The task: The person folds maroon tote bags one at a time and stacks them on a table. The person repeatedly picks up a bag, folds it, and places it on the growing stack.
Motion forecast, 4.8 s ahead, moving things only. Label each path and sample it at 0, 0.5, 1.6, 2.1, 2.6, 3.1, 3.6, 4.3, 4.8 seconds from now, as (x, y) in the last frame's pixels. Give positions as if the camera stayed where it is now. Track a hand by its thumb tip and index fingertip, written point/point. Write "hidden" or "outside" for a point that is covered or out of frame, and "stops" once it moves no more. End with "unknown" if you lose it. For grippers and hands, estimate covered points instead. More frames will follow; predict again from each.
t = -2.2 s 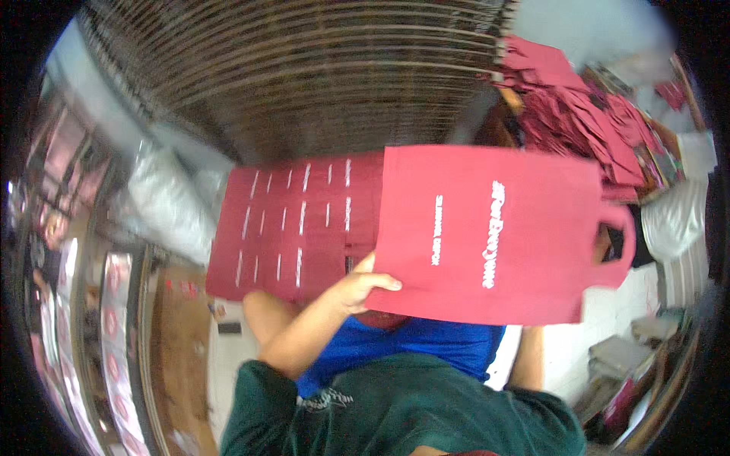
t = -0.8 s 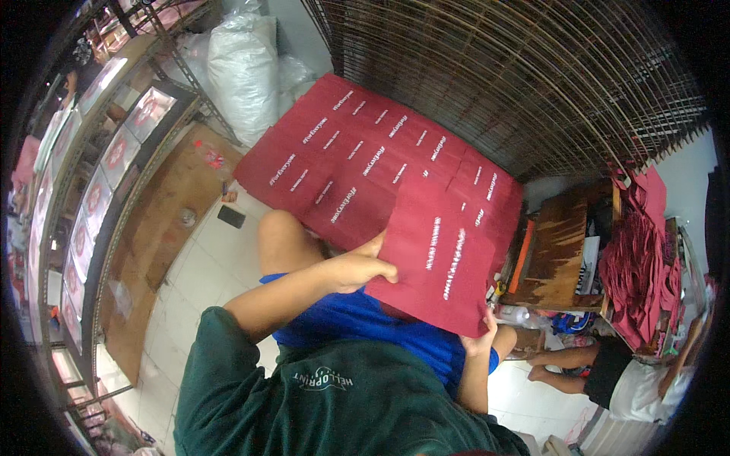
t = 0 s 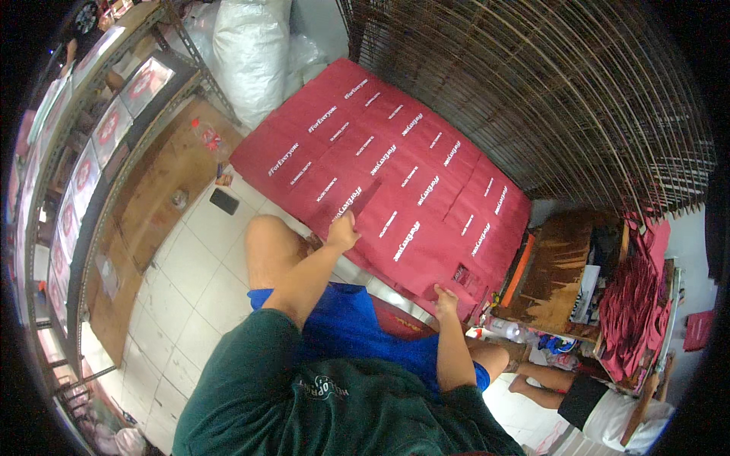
maroon printed tote bag: (403, 238) (391, 243) (386, 241) (380, 237) (385, 237) (398, 240) stops
maroon printed tote bag: hidden hidden hidden hidden (641, 316) (645, 325) (649, 335) (548, 391) (473, 375)
left hand: (357, 236)/(353, 222) (337, 239)/(338, 235) (328, 239)/(328, 232) (320, 235)/(319, 226) (344, 227)/(341, 215) (367, 240)/(363, 217) (427, 280)/(426, 259) (509, 355)/(515, 348) (443, 347)/(458, 330)
right hand: (436, 284)/(439, 285) (423, 292)/(423, 291) (418, 291)/(417, 293) (407, 292)/(410, 292) (537, 304)/(542, 302) (630, 392)/(635, 362) (638, 353)/(639, 349) (550, 442)/(557, 426) (489, 427)/(491, 408)

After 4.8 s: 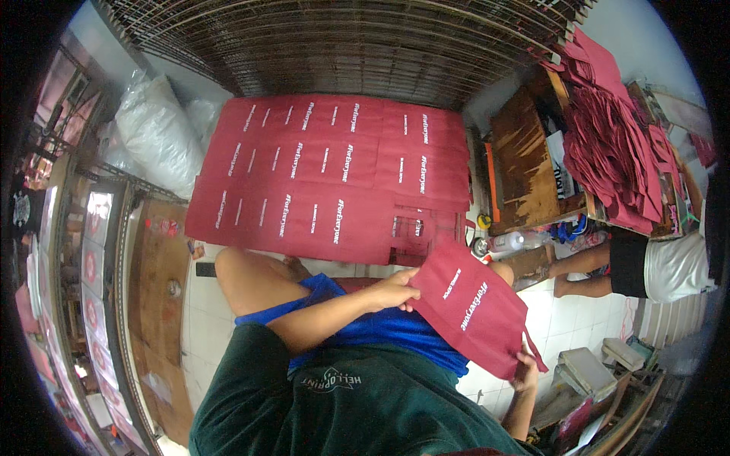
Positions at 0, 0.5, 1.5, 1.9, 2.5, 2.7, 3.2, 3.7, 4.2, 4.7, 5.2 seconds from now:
maroon printed tote bag: (470, 308) (426, 222) (416, 232) stops
wire drying rack shelf: (348, 46) (348, 46) (348, 46) (348, 46) (348, 46) (348, 46) (349, 35) (347, 164) (337, 170) (320, 173) (320, 173)
maroon printed tote bag: hidden hidden hidden hidden hidden hidden (638, 159) (638, 159) (645, 156) (665, 166) (478, 221)
left hand: (420, 294)/(431, 270) (370, 246)/(371, 228) (367, 258)/(359, 246) (367, 258)/(361, 245) (366, 260)/(359, 245) (366, 235)/(355, 221) outside (324, 198)/(327, 194) (335, 231)/(342, 240) (451, 296)/(463, 267) (399, 203)/(398, 172)
right hand: (526, 352)/(523, 330) (486, 245)/(490, 237) (463, 254)/(465, 252) (464, 255)/(465, 258) (464, 257)/(467, 261) (472, 249)/(480, 253) (494, 251)/(503, 244) (574, 252)/(581, 251) (664, 190)/(657, 180) (671, 219)/(678, 215) (442, 251)/(459, 220)

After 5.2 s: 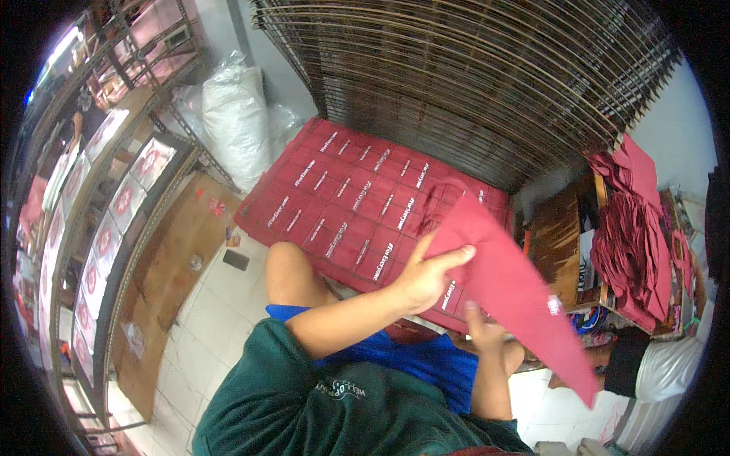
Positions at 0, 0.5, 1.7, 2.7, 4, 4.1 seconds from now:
maroon printed tote bag: (513, 285) (387, 284) (312, 136) (321, 137) (346, 141) (346, 141)
left hand: (469, 249)/(471, 228) (369, 276)/(355, 259) (333, 163)/(325, 161) (356, 172)/(351, 172) (360, 217)/(358, 218) (361, 220)/(359, 221)
right hand: (478, 303)/(496, 283) (468, 325)/(466, 311) (345, 161)/(353, 148) (362, 165)/(369, 157) (637, 306)/(657, 306) (633, 303)/(655, 296)

